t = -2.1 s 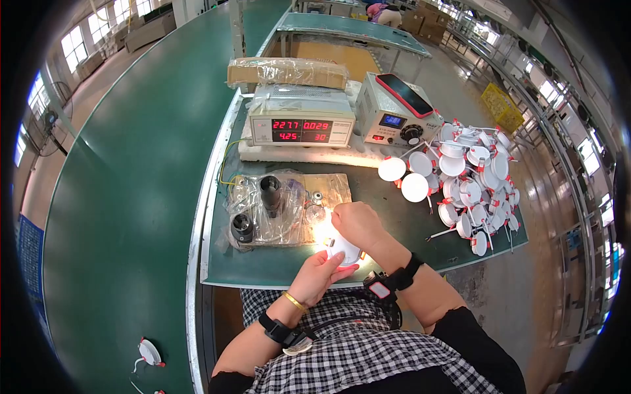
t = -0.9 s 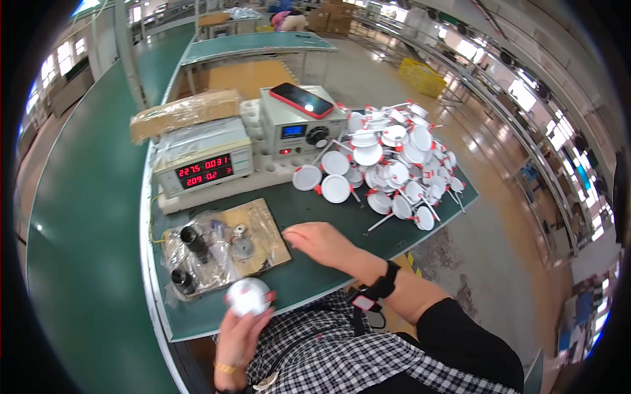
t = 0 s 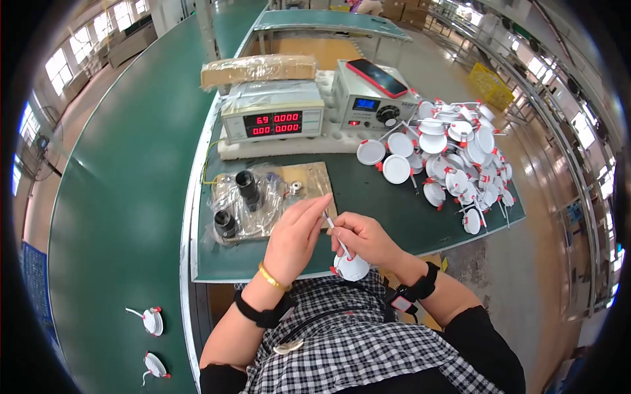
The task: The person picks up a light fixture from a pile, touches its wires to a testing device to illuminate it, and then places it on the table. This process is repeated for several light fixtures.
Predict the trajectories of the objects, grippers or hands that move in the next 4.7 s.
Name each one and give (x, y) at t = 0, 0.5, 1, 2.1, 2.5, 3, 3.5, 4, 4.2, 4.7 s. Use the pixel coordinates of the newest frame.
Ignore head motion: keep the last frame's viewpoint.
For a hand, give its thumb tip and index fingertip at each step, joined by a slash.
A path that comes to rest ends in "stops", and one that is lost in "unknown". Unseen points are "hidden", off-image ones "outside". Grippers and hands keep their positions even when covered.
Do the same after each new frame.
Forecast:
white round downlight with red clips: (351, 265) (328, 250) (326, 246) (318, 237) (318, 238) (316, 237) (315, 238) (311, 238) stops
left hand: (319, 220)/(328, 197) (286, 239)/(284, 223) (323, 257)/(327, 251) (311, 242)/(325, 244) (315, 246)/(325, 243) stops
right hand: (336, 233)/(331, 235) (329, 204)/(322, 203) (330, 198)/(322, 199) (309, 199)/(317, 204) stops

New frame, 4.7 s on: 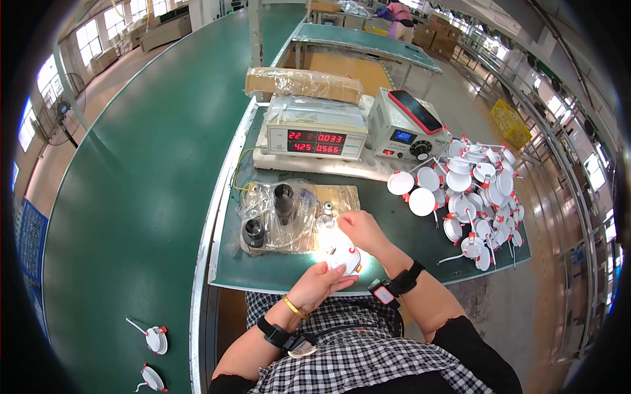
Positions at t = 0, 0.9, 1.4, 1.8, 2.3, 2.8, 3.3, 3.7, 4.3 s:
white round downlight with red clips: (343, 259) (343, 258) (314, 271) (139, 327) stops
white round downlight with red clips: (471, 246) (471, 246) (471, 246) (473, 246) (460, 267) (443, 292) (377, 273) (373, 278) (364, 284)
left hand: (343, 266)/(352, 265) (327, 250)/(352, 257) (288, 275)/(306, 270) (180, 307)/(187, 290) (331, 276)/(339, 277) (369, 270)/(374, 270) (357, 240)/(356, 239) (355, 231)/(356, 233) (349, 230)/(349, 233)
right hand: (340, 222)/(344, 226) (340, 222)/(345, 227) (381, 237)/(377, 235) (450, 260)/(450, 258) (443, 273)/(442, 266) (433, 260)/(431, 256) (364, 257)/(354, 263) (358, 262)/(353, 266) (362, 240)/(355, 247)

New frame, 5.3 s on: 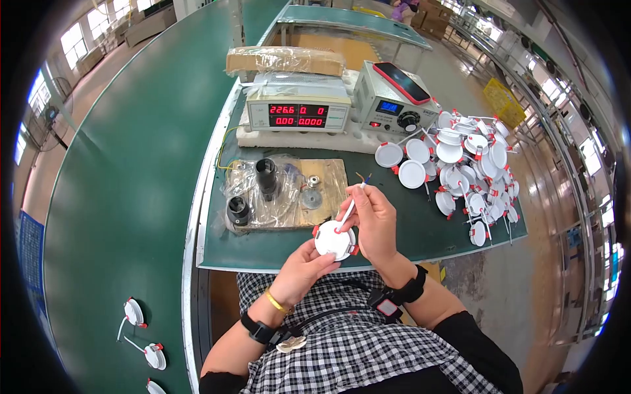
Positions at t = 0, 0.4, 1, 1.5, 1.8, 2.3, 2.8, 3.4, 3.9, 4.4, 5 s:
white round downlight with red clips: (334, 240) (335, 237) (321, 230) stops
left hand: (330, 252)/(333, 239) (338, 245)/(340, 239) (322, 231)/(337, 234) (327, 233)/(339, 236) stops
right hand: (358, 192)/(346, 192) (345, 191)/(343, 197) (331, 196)/(335, 199) stops

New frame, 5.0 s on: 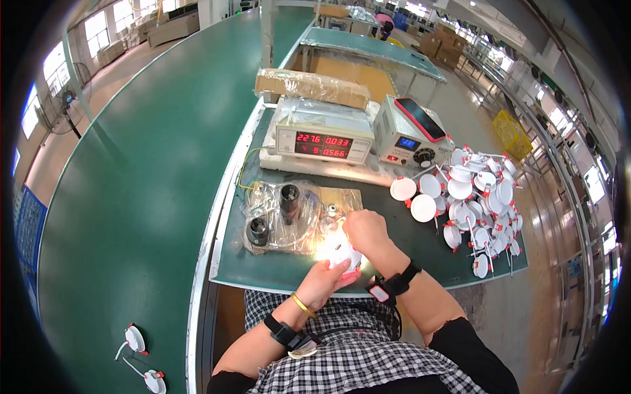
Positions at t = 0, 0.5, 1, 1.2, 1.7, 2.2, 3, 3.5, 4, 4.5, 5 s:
white round downlight with red clips: (344, 257) (351, 257) (216, 291) (137, 337) stops
white round downlight with red clips: (403, 188) (403, 188) (403, 188) (403, 188) (400, 216) (371, 273) (354, 265) (351, 267) (346, 263) stops
left hand: (345, 259)/(354, 261) (331, 248)/(351, 254) (214, 303)/(208, 286) (161, 317)/(171, 301) (298, 268)/(306, 262) (382, 236)/(385, 234) (330, 256)/(327, 243) (349, 276)/(350, 262) (346, 267)/(347, 263) (338, 260)/(351, 265) (343, 264)/(352, 266)
right hand: (349, 227)/(353, 229) (349, 225)/(352, 228) (423, 225)/(426, 218) (434, 208)/(440, 199) (400, 219)/(411, 215) (383, 266)/(380, 253) (374, 232)/(364, 232) (371, 226)/(364, 221) (346, 226)/(352, 232) stops

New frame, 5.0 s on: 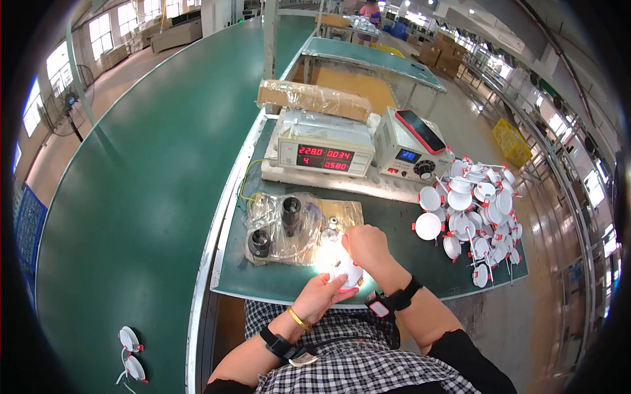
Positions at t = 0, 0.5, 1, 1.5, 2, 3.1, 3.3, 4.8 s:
left hand: (344, 275)/(352, 277) (348, 278)/(351, 278) (344, 274)/(353, 276) (334, 265)/(352, 272) (346, 279)/(352, 279) (333, 266)/(352, 272) (334, 267)/(351, 271) (345, 279)/(352, 281)

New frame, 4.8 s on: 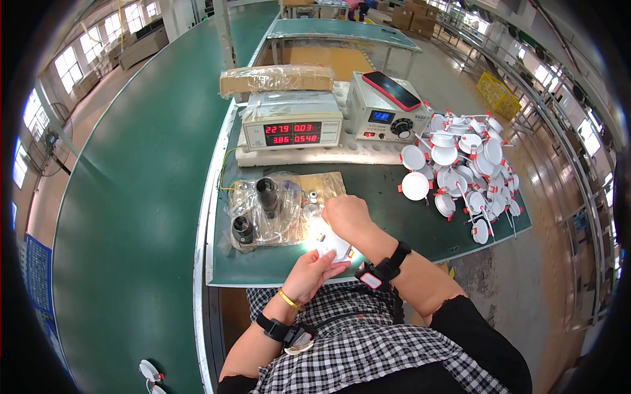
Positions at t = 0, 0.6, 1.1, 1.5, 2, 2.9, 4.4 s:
white round downlight with red clips: (334, 246) (334, 246) (333, 245) (336, 245) (339, 242) (302, 258) (141, 339)
white round downlight with red clips: (415, 186) (415, 186) (415, 186) (415, 186) (415, 186) (415, 186) (342, 259)
left hand: (332, 252)/(341, 253) (335, 254)/(341, 255) (333, 252)/(341, 254) (315, 239)/(340, 244) (334, 252)/(343, 253) (278, 280)/(285, 267) (321, 220)/(325, 217)

